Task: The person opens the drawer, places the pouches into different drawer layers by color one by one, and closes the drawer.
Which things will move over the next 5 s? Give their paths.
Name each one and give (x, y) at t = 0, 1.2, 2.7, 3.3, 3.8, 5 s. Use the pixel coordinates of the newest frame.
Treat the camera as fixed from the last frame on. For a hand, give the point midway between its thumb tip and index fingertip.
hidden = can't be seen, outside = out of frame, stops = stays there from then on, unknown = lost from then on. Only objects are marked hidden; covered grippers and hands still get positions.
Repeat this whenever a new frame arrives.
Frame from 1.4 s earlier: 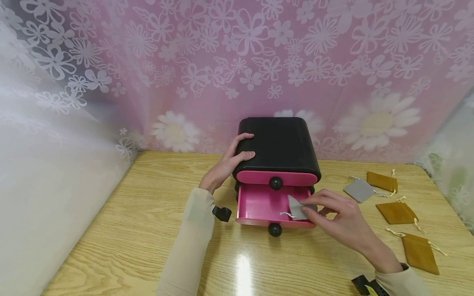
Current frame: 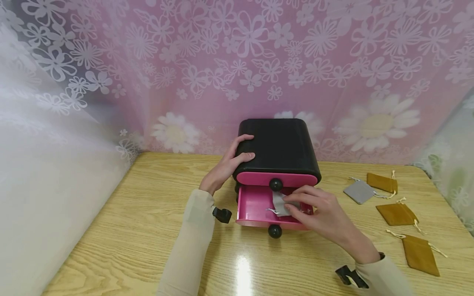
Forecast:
right hand: (290, 208) (309, 202) (349, 192) (359, 186) (363, 184) (363, 189)

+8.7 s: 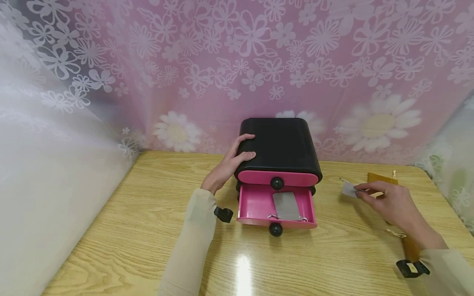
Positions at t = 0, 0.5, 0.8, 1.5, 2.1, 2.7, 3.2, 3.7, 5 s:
gray drawstring pouch: (350, 190) (349, 192) (347, 194) (340, 198) (335, 202) (327, 205) (319, 202) (308, 200) (290, 201)
right hand: (360, 193) (360, 196) (359, 198) (352, 203) (344, 207) (340, 210) (332, 207) (322, 206) (302, 207)

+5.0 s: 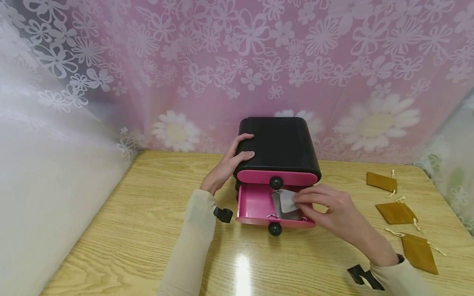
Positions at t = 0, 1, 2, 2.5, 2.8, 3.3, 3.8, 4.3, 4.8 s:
right hand: (301, 207) (294, 205) (298, 209) (304, 214) (308, 223) (298, 235) (289, 235) (284, 235) (284, 235)

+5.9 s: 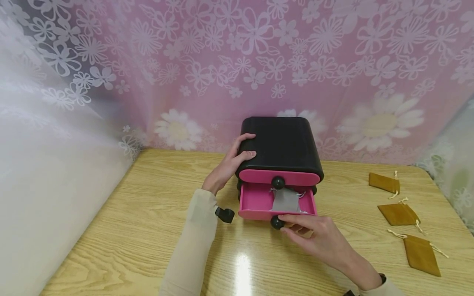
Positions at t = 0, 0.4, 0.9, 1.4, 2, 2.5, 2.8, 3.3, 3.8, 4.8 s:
pink drawer with black knob: (278, 205) (278, 203) (278, 202) (278, 200) (278, 199) (277, 197) (277, 196) (277, 194) (277, 192) (276, 190)
right hand: (287, 227) (286, 225) (286, 222) (286, 219) (286, 215) (285, 210) (285, 208) (284, 204) stops

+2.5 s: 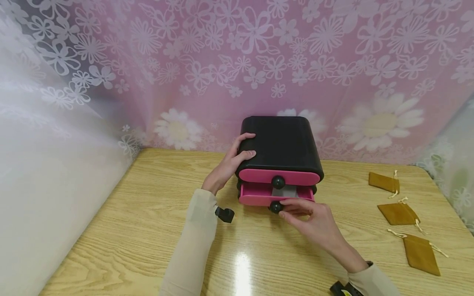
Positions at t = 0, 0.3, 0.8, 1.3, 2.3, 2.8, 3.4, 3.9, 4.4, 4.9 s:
right hand: (285, 210) (285, 208) (284, 203) (284, 200) (285, 200) (285, 209) (281, 209) (281, 209) (278, 211) (278, 213)

